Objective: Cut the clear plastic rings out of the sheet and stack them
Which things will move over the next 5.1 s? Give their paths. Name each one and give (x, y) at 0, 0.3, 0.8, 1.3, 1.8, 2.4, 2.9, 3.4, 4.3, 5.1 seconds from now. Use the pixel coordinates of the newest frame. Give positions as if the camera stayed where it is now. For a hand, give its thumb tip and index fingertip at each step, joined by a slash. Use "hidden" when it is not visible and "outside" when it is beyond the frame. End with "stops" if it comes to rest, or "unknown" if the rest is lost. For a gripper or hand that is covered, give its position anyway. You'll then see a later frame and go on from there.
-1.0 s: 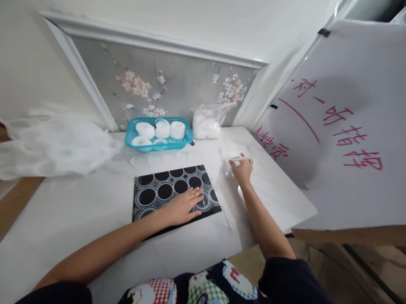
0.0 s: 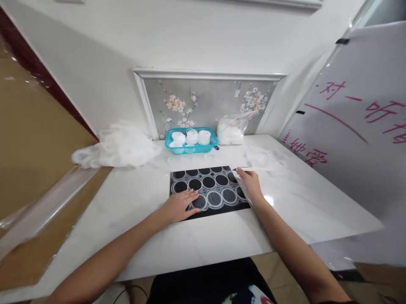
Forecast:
white flat craft knife: (246, 170) (240, 170) (240, 171) (239, 171) (239, 171) (239, 172) (239, 172) (238, 172) (198, 198) (198, 228)
left hand: (197, 211)/(197, 196) (197, 213)/(199, 198) (198, 213)/(198, 198) (198, 212)/(199, 198) (198, 212)/(200, 197) (198, 213)/(200, 199) (198, 213)/(198, 200) (198, 213)/(200, 199) (188, 240)/(197, 227) (196, 246)/(192, 235)
right hand: (236, 168)/(235, 170) (231, 171)/(231, 175) (226, 174)/(227, 177) (224, 176)/(225, 180) (223, 177)/(224, 181) (223, 178)/(225, 182) (223, 178)/(224, 182) (224, 179)/(225, 182) (183, 211)/(183, 213) (186, 220)/(182, 224)

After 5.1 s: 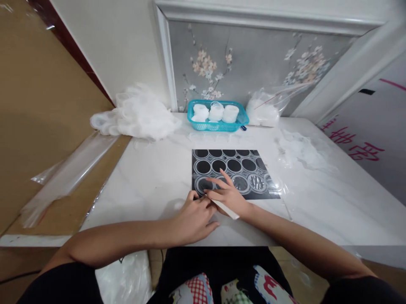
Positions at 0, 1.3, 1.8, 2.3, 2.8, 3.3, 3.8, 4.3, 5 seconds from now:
white flat craft knife: (223, 207) (242, 206) (272, 181) (267, 181) (256, 195) (288, 183) (296, 188) (289, 185) (283, 189)
clear plastic film discs: (204, 186) (223, 184) (241, 181) (241, 181) (241, 180) (256, 179) stops
left hand: (221, 223)/(214, 211) (225, 223)/(224, 202) (225, 216)/(224, 204) (242, 214)/(240, 199) (239, 213)/(241, 200) (245, 210)/(243, 204) (255, 209)/(256, 198) stops
right hand: (210, 196)/(205, 200) (228, 196)/(222, 198) (250, 180)/(247, 183) (247, 186)/(243, 187) (248, 185)/(242, 188) (265, 185)/(262, 187) (274, 181)/(267, 181) (265, 185)/(259, 185) (263, 187)/(257, 187)

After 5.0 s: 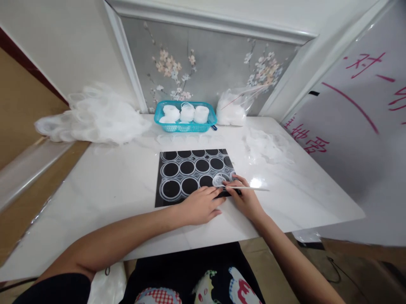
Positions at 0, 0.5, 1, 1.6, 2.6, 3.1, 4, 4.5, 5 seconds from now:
white flat craft knife: (246, 187) (296, 163) (246, 177) (241, 190) (263, 181) (247, 190) (200, 162) (189, 163) (186, 175)
clear plastic film discs: (221, 180) (260, 146) hidden hidden hidden hidden hidden hidden hidden
left hand: (221, 212)/(224, 198) (220, 212)/(224, 199) (219, 208)/(221, 198) (220, 209)/(223, 198) (238, 212)/(235, 198) (242, 214)/(237, 195) (184, 215)/(188, 191) (181, 211)/(185, 189) (182, 222)/(186, 190)
right hand: (228, 187)/(223, 188) (271, 156)/(264, 156) (226, 181)/(222, 182) (227, 189)/(222, 188) (243, 183)/(239, 183) (245, 182)/(239, 180) (185, 172)/(185, 173) (173, 174)/(173, 174) (183, 161)/(178, 163)

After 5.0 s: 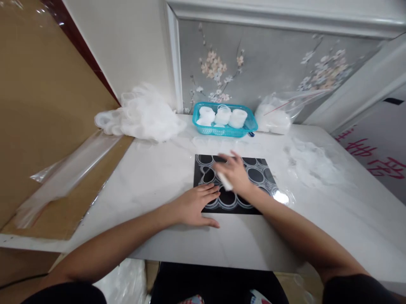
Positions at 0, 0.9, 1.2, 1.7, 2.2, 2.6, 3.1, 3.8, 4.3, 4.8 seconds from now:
white flat craft knife: (223, 180) (249, 176) (249, 177) (235, 195) (265, 181) (266, 179) (277, 158) (281, 174) (280, 174) (325, 154)
thin clear plastic ring: hidden (223, 175) (223, 175) (223, 174) (238, 171) (240, 172) (257, 160) hidden hidden hidden
left hand: (220, 230)/(222, 196) (221, 216)/(223, 193) (220, 216)/(223, 194) (220, 227)/(222, 194) (220, 211)/(221, 193) (220, 205)/(220, 192) (216, 199)/(222, 193) (241, 201)/(242, 191) (254, 198)/(252, 185) (251, 199)/(250, 188)
right hand: (221, 165)/(215, 166) (228, 179)/(226, 181) (228, 180)/(225, 181) (229, 180)/(222, 180) (244, 180)/(240, 180) (245, 178)/(241, 179) (269, 159)/(261, 158) (261, 175)/(256, 178) (261, 175)/(256, 177) (298, 160)/(289, 158)

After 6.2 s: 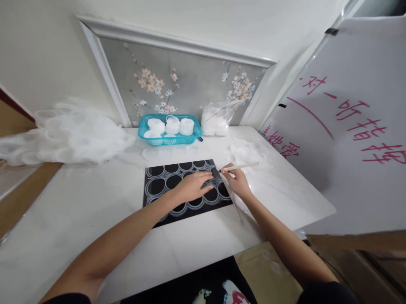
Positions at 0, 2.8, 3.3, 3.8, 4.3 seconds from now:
white flat craft knife: (239, 166) (196, 195) stops
stack of translucent plastic rings: hidden (172, 167) (169, 164) (160, 171) (158, 173)
left hand: (212, 186)/(215, 177) (173, 164)/(175, 164) (172, 164)/(172, 165) (165, 157)/(168, 161) (159, 154)/(163, 161)

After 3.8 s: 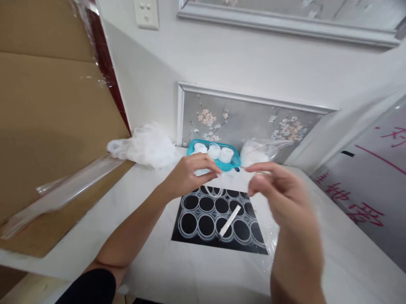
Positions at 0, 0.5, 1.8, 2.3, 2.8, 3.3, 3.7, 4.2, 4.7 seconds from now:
stack of translucent plastic rings: (213, 185) (216, 186) (229, 193) (230, 188) (233, 183) (236, 184) (234, 184) (235, 184) (232, 186)
left hand: (220, 175)/(221, 179) (219, 172)/(220, 178) (226, 217)/(243, 167) (230, 210)/(233, 179) (224, 192)/(225, 198) (226, 183)/(229, 192) (236, 195)/(235, 194) (231, 191)/(232, 192) (230, 188)/(230, 195)
right hand: (243, 173)/(235, 172) (217, 189)/(216, 196) (227, 181)/(223, 176) (235, 168)/(224, 171) (240, 165)/(227, 169) (234, 171)/(224, 170) (227, 174)/(219, 169) (243, 176)/(232, 182) (238, 179)/(232, 185)

